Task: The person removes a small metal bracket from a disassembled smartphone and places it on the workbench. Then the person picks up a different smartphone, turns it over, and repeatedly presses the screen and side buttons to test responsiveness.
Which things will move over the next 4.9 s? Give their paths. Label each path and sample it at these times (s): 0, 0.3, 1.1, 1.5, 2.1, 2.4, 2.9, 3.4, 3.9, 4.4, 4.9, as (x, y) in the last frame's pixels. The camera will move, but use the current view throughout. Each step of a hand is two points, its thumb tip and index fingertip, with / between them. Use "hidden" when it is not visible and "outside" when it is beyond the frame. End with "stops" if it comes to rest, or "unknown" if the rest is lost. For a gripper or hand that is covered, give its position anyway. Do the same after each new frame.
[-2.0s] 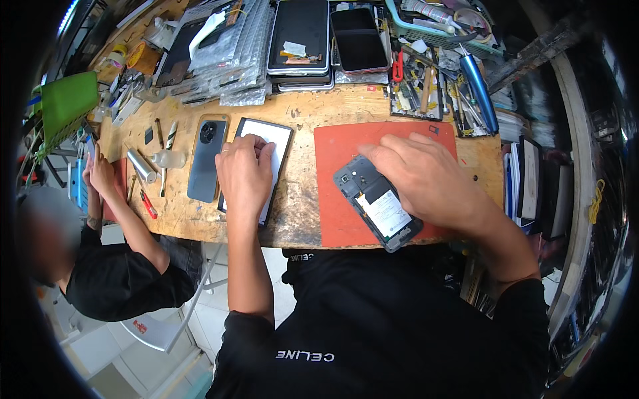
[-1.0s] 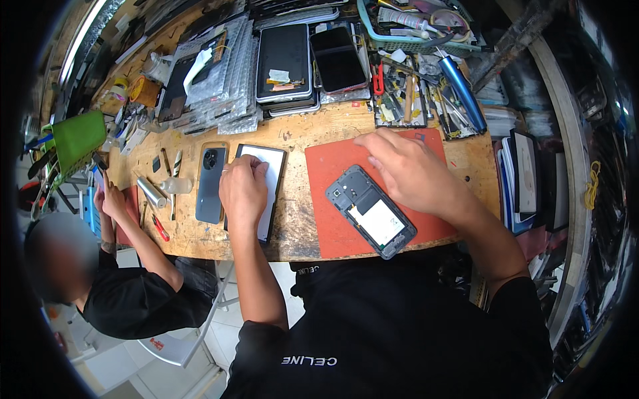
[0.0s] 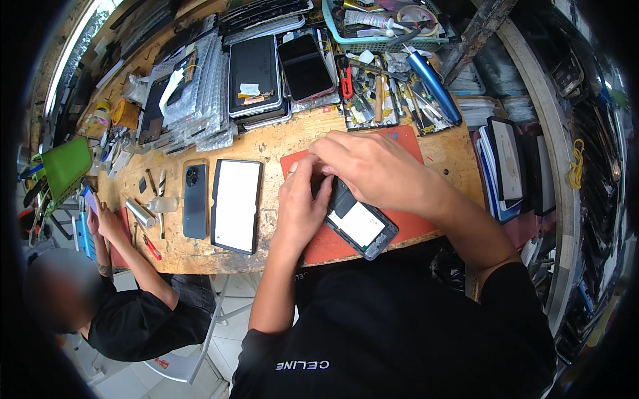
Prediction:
left hand: (328, 179)/(322, 160) (321, 182)/(320, 162) (224, 178)/(220, 173) (234, 174)/(227, 173) (286, 174)/(277, 173) (309, 179)/(303, 166) (314, 180)/(306, 158) (318, 195)/(315, 173) (309, 194)/(308, 170) (244, 179)/(240, 179) (242, 180)/(236, 182)
right hand: (340, 168)/(329, 157) (339, 167)/(326, 158) (338, 171)/(333, 170) (344, 165)/(322, 147) (350, 159)/(320, 141) (345, 167)/(314, 144) (329, 169)/(300, 145) (331, 177)/(310, 165) (332, 177)/(323, 169) stops

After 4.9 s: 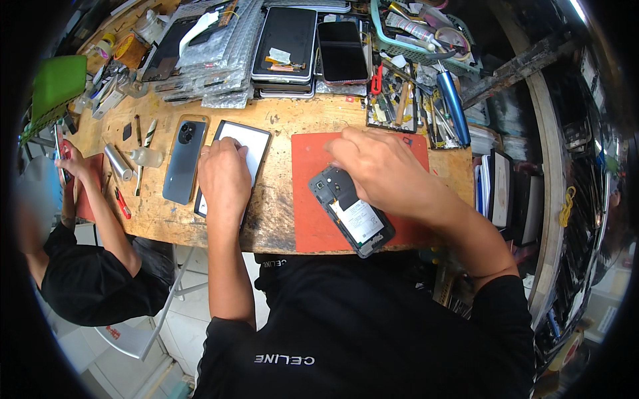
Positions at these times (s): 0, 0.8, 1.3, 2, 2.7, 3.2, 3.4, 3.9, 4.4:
left hand: (240, 149)/(232, 150) (317, 175)/(312, 135) (322, 169)/(321, 132) (318, 164)/(323, 156) (235, 104)/(233, 97) (246, 155)/(239, 151) (273, 162)/(268, 158) (311, 177)/(311, 153) (307, 184)/(309, 163)
right hand: (350, 167)/(341, 156) (350, 161)/(325, 129) (351, 162)/(330, 137) (346, 159)/(345, 149) (344, 160)/(337, 146) (351, 159)/(330, 135) (349, 160)/(331, 132) (337, 170)/(319, 147) (337, 177)/(319, 161)

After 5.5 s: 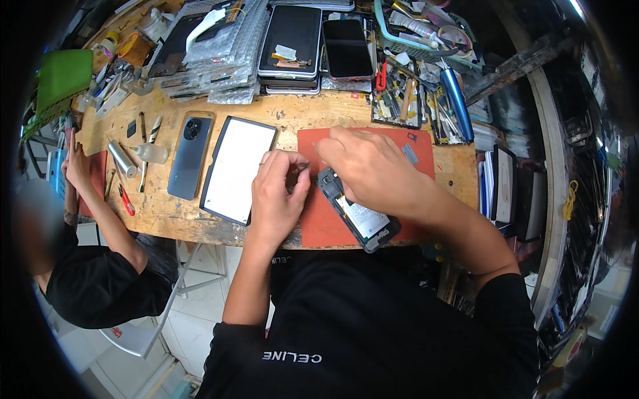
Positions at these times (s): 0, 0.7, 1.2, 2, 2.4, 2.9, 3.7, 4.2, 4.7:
left hand: (304, 171)/(299, 163) (322, 174)/(320, 151) (342, 197)/(340, 171) (238, 165)/(234, 164) (287, 178)/(282, 173) (322, 189)/(324, 167) (326, 187)/(325, 169) (325, 193)/(326, 171) (296, 171)/(296, 158)
right hand: (340, 166)/(325, 151) (347, 163)/(328, 144) (357, 185)/(344, 174) (366, 176)/(360, 170) (362, 177)/(361, 169) (356, 182)/(340, 164) (353, 183)/(329, 165) (342, 184)/(340, 176) (346, 183)/(329, 164)

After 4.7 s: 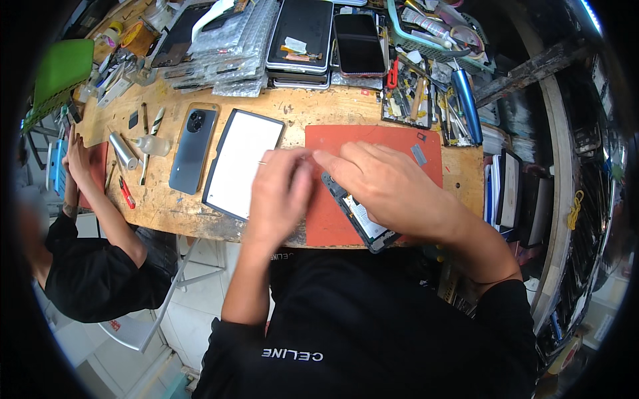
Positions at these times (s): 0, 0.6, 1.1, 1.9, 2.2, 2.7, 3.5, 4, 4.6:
left hand: (303, 167)/(303, 154) (224, 158)/(221, 156) (288, 173)/(284, 164) (324, 192)/(324, 172) (329, 202)/(326, 182) (307, 194)/(304, 173) (258, 179)/(252, 176) (301, 184)/(301, 169) (311, 189)/(313, 174)
right hand: (354, 182)/(337, 162) (351, 176)/(355, 174) (348, 175)/(345, 168) (351, 192)/(323, 163) (351, 204)/(326, 184) (340, 209)/(337, 197) (363, 204)/(345, 188) (350, 199)/(349, 194) (343, 197)/(337, 183)

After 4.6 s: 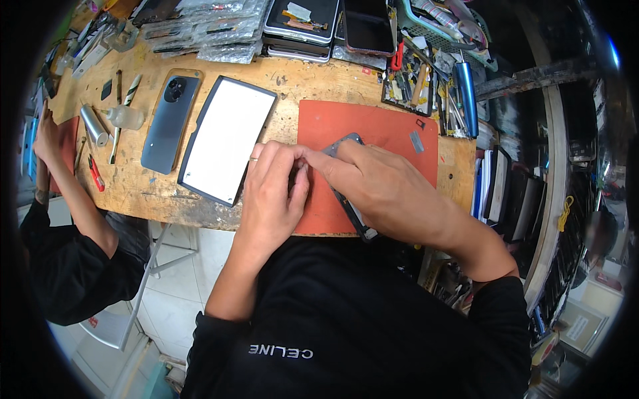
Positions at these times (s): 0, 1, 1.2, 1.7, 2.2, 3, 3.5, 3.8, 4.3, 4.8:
white panel tray with black rim: (228, 140) (228, 140) (228, 140) (228, 140) (228, 140) (228, 140) (258, 136) (247, 141) stops
left hand: (300, 170)/(305, 154) (304, 169)/(306, 150) (312, 169)/(312, 147) (307, 165)/(309, 140) (314, 170)/(314, 140) (168, 163)/(166, 163) (219, 179)/(214, 177) (193, 168)/(186, 171) (269, 201)/(190, 156) (268, 206)/(169, 163)
right hand: (340, 181)/(335, 166) (351, 176)/(321, 144) (353, 175)/(325, 139) (337, 155)/(312, 124) (337, 161)/(316, 144) (340, 155)/(340, 154) (339, 148)/(335, 148) (338, 153)/(329, 151) (370, 136)/(358, 108) (345, 172)/(329, 142)

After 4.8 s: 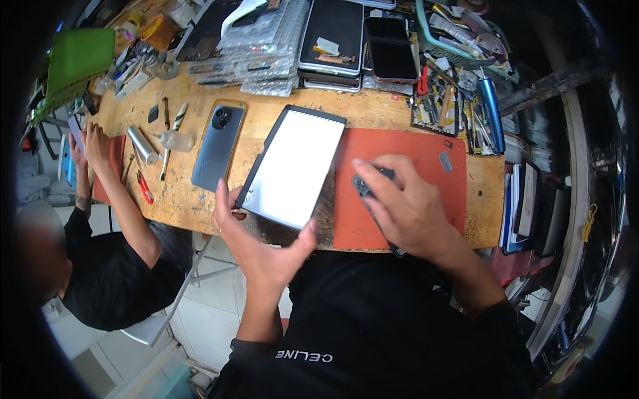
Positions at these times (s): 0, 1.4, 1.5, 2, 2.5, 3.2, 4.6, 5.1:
disassembled smartphone with white battery label: (387, 207) (385, 203) (380, 203) (382, 192) (399, 200) stops
black-screen smartphone in reddish case: (391, 49) (391, 49) (391, 49) (391, 49) (386, 45) (346, 73) (398, 102) (403, 109)
left hand: (308, 223)/(219, 183) (323, 196)/(308, 165) (310, 196)/(302, 171) (326, 166)/(331, 166) (249, 14)/(255, 11) (284, 32)/(342, 29) (357, 56)/(384, 69) (365, 53)/(389, 75)
right hand: (377, 193)/(361, 166) (382, 243)/(416, 195) (372, 249)/(405, 198) (381, 231)/(410, 185) (362, 77)/(410, 43) (340, 137)/(380, 50) (412, 111)/(419, 59) (418, 120)/(429, 61)

